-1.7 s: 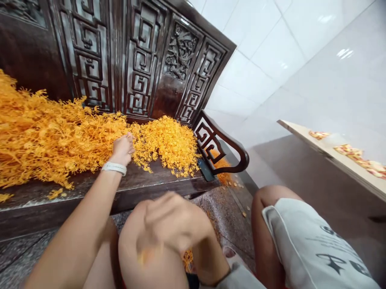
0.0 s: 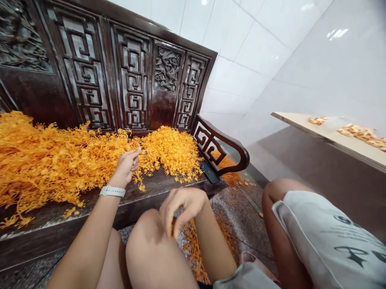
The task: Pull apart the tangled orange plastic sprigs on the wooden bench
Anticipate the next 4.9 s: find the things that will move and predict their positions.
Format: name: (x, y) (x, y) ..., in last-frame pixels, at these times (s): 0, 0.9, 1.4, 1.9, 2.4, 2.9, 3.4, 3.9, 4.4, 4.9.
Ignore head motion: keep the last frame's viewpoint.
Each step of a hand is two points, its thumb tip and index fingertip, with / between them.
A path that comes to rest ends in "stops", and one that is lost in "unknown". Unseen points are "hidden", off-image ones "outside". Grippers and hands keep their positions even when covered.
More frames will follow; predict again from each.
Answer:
orange plastic sprig: (136, 157) (129, 155) (135, 162) (147, 161) (138, 154) (159, 165) (157, 171) (160, 172) (161, 174) (143, 156)
left hand: (145, 147)/(143, 153) (120, 138)/(129, 146) (108, 133)/(142, 140) (142, 137)/(155, 151) (132, 137)/(152, 147) (173, 163)/(168, 159) (173, 162)/(169, 163) (163, 163)/(159, 165) (167, 174)/(161, 168) (145, 151)/(143, 147)
right hand: (179, 233)/(168, 225) (153, 171)/(145, 171) (168, 163)/(158, 163) (152, 162)/(155, 169) (180, 151)/(178, 160) (175, 152)/(172, 161) (172, 152)/(169, 160) (167, 150)/(168, 163) (167, 151)/(172, 167) (183, 191)/(187, 194)

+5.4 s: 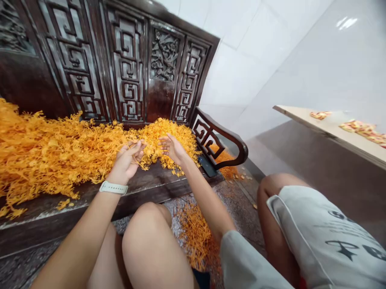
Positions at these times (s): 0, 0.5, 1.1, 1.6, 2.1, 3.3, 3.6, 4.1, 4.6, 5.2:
orange plastic sprig: (145, 151) (155, 158) (131, 146) (140, 154) (151, 164) hidden hidden hidden hidden hidden
left hand: (143, 144)/(137, 143) (160, 150)/(154, 152) (131, 141)/(129, 144) (142, 142)/(141, 145) (157, 162)/(158, 165) (135, 163)/(136, 163) (114, 156)/(102, 142) (117, 155)/(96, 146) unknown
right hand: (167, 134)/(161, 138) (171, 138)/(169, 144) (140, 228)/(143, 232) (161, 160)/(157, 160) (164, 158)/(161, 155) (182, 210)/(182, 210) (132, 166)/(133, 163) (122, 146)/(130, 151) (159, 130)/(160, 136) (160, 127)/(157, 126)

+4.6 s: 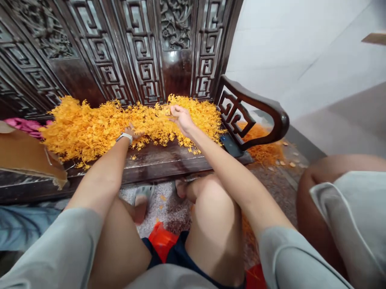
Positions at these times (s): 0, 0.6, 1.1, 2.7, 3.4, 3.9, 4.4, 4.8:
orange plastic sprig: hidden hidden (162, 105) (167, 98) (155, 103) (151, 108) (149, 100) (153, 98)
right hand: (168, 107)/(170, 112) (172, 104)/(172, 105) (167, 124)/(170, 126) (172, 95)/(172, 99) (157, 107)/(161, 107) (157, 120)/(158, 115) (164, 114)/(163, 112) (157, 109)/(161, 109)

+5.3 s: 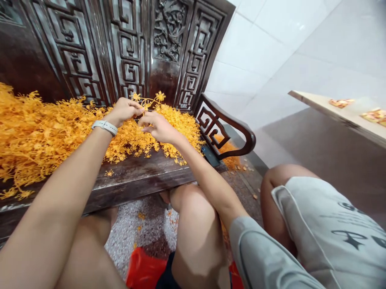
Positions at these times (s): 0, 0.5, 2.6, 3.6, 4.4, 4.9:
orange plastic sprig: (148, 103) (127, 101) (140, 106) (134, 107) (149, 107) (137, 103)
left hand: (145, 113)/(140, 113) (132, 105)/(131, 109) (151, 118)/(147, 119) (142, 114)/(139, 115) (156, 115)/(149, 119) (144, 111)/(140, 117)
right hand: (144, 128)/(141, 130) (163, 96)/(155, 110) (149, 120)/(153, 121) unknown

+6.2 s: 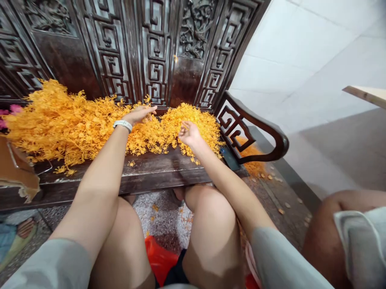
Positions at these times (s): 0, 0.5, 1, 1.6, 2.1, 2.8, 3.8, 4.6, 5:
orange plastic sprig: (149, 108) (168, 116) (167, 112) (161, 103) (162, 109) (161, 108) (158, 110) (174, 117) (168, 101)
left hand: (158, 107)/(155, 114) (176, 106)/(177, 117) (167, 109)/(165, 111) (158, 100)/(155, 103) (162, 107)/(161, 109) (160, 106)/(157, 107) (158, 108)/(158, 111) (176, 118)/(175, 115) (164, 108)/(162, 107)
right hand: (183, 118)/(182, 118) (170, 113)/(173, 119) (153, 131)/(163, 142) (170, 112)/(168, 119) (151, 151)/(154, 156) (177, 113)/(174, 121) (171, 117)/(169, 119) (170, 120)/(172, 125) (178, 200)/(173, 199)

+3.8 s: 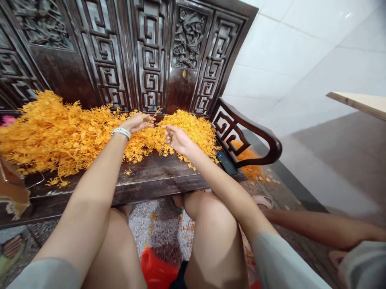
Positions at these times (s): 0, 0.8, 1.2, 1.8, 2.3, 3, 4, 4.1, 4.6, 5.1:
orange plastic sprig: (154, 118) (170, 125) (164, 110) (157, 79) hidden hidden hidden hidden hidden hidden
orange plastic sprig: hidden hidden hidden (161, 150) (162, 103) (156, 134) (153, 141) (155, 141) (158, 141) (158, 142)
left hand: (154, 117)/(154, 119) (172, 126)/(171, 124) (160, 117)/(158, 116) (157, 88)/(155, 89) (146, 72)/(140, 84) (160, 126)/(157, 131) (161, 131)/(154, 133) (158, 133)/(154, 131) (152, 130)/(148, 131) (147, 127)/(143, 131)
right hand: (167, 126)/(165, 127) (166, 128)/(168, 133) (175, 210)/(170, 209) (163, 147)/(163, 148) (173, 101)/(166, 108) (159, 119)/(161, 126) (155, 125)/(159, 132) (154, 126)/(158, 132) (158, 126)/(163, 132) (163, 125)/(168, 129)

